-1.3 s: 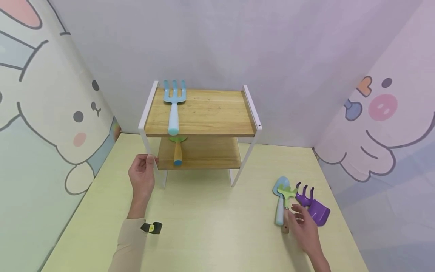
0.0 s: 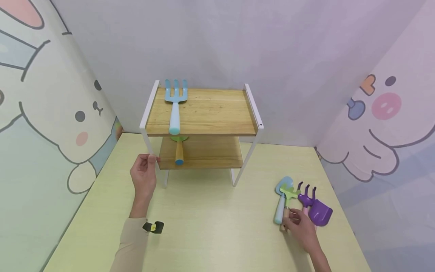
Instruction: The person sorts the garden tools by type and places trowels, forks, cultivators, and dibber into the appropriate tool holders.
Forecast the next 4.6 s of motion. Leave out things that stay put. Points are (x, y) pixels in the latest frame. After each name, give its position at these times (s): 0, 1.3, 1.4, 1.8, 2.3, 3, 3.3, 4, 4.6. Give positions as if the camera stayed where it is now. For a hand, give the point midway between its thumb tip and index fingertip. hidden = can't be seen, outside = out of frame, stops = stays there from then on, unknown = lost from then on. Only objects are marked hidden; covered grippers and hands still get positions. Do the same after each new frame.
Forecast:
green hand rake with wooden handle: (287, 206) (285, 206) (286, 206) (286, 205) (285, 202) (285, 194) (283, 191) (275, 186) (265, 182)
right hand: (289, 218) (288, 218) (288, 218) (290, 217) (290, 213) (289, 206) (289, 204) (283, 201) (277, 198)

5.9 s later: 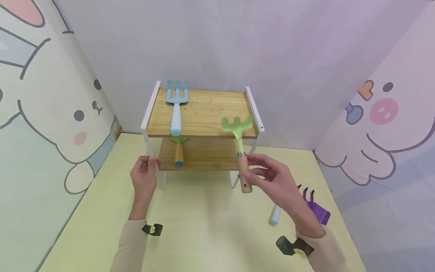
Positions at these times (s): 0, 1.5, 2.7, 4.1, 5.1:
green hand rake with wooden handle: (241, 153) (220, 116) (209, 107) (203, 105) (203, 105)
right hand: (246, 168) (223, 126) (209, 113) (203, 114) (213, 118)

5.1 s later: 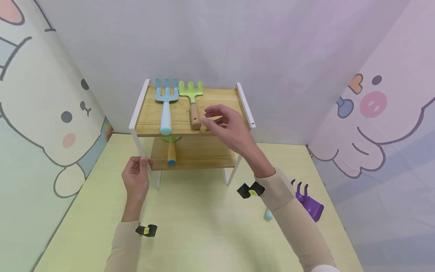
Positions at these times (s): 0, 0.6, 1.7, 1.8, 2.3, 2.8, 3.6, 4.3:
right hand: (203, 116) (216, 131) (237, 163) (239, 166) (249, 177) (261, 188) (273, 200) (277, 207)

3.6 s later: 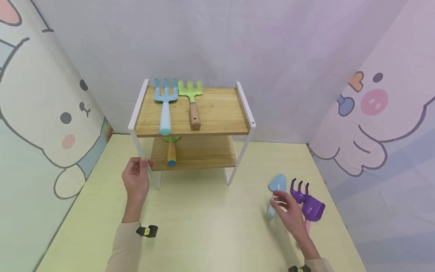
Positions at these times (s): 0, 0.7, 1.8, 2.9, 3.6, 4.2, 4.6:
light blue trowel: (275, 196) (275, 196) (276, 198) (272, 197) (263, 198) (250, 198) (242, 194)
right hand: (275, 199) (278, 206) (279, 210) (275, 214) (268, 219) (256, 220) (248, 216)

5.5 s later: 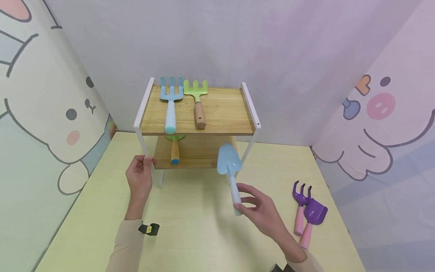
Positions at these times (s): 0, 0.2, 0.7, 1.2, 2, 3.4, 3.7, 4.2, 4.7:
light blue trowel: (232, 178) (230, 174) (223, 164) (217, 157) (210, 146) (199, 143) stops
right hand: (235, 199) (233, 195) (225, 184) (218, 174) (209, 159) (198, 153) (197, 152) (200, 153) (207, 157)

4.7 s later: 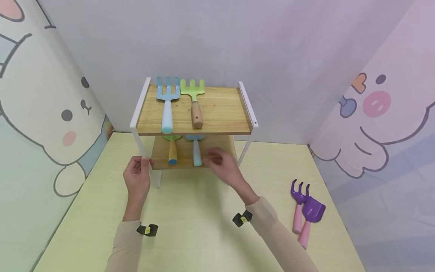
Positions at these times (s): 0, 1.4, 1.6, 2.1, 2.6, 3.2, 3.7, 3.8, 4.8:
right hand: (205, 156) (225, 175) (228, 178) (239, 187) (252, 193) (267, 199) (280, 207) (282, 208) (302, 216)

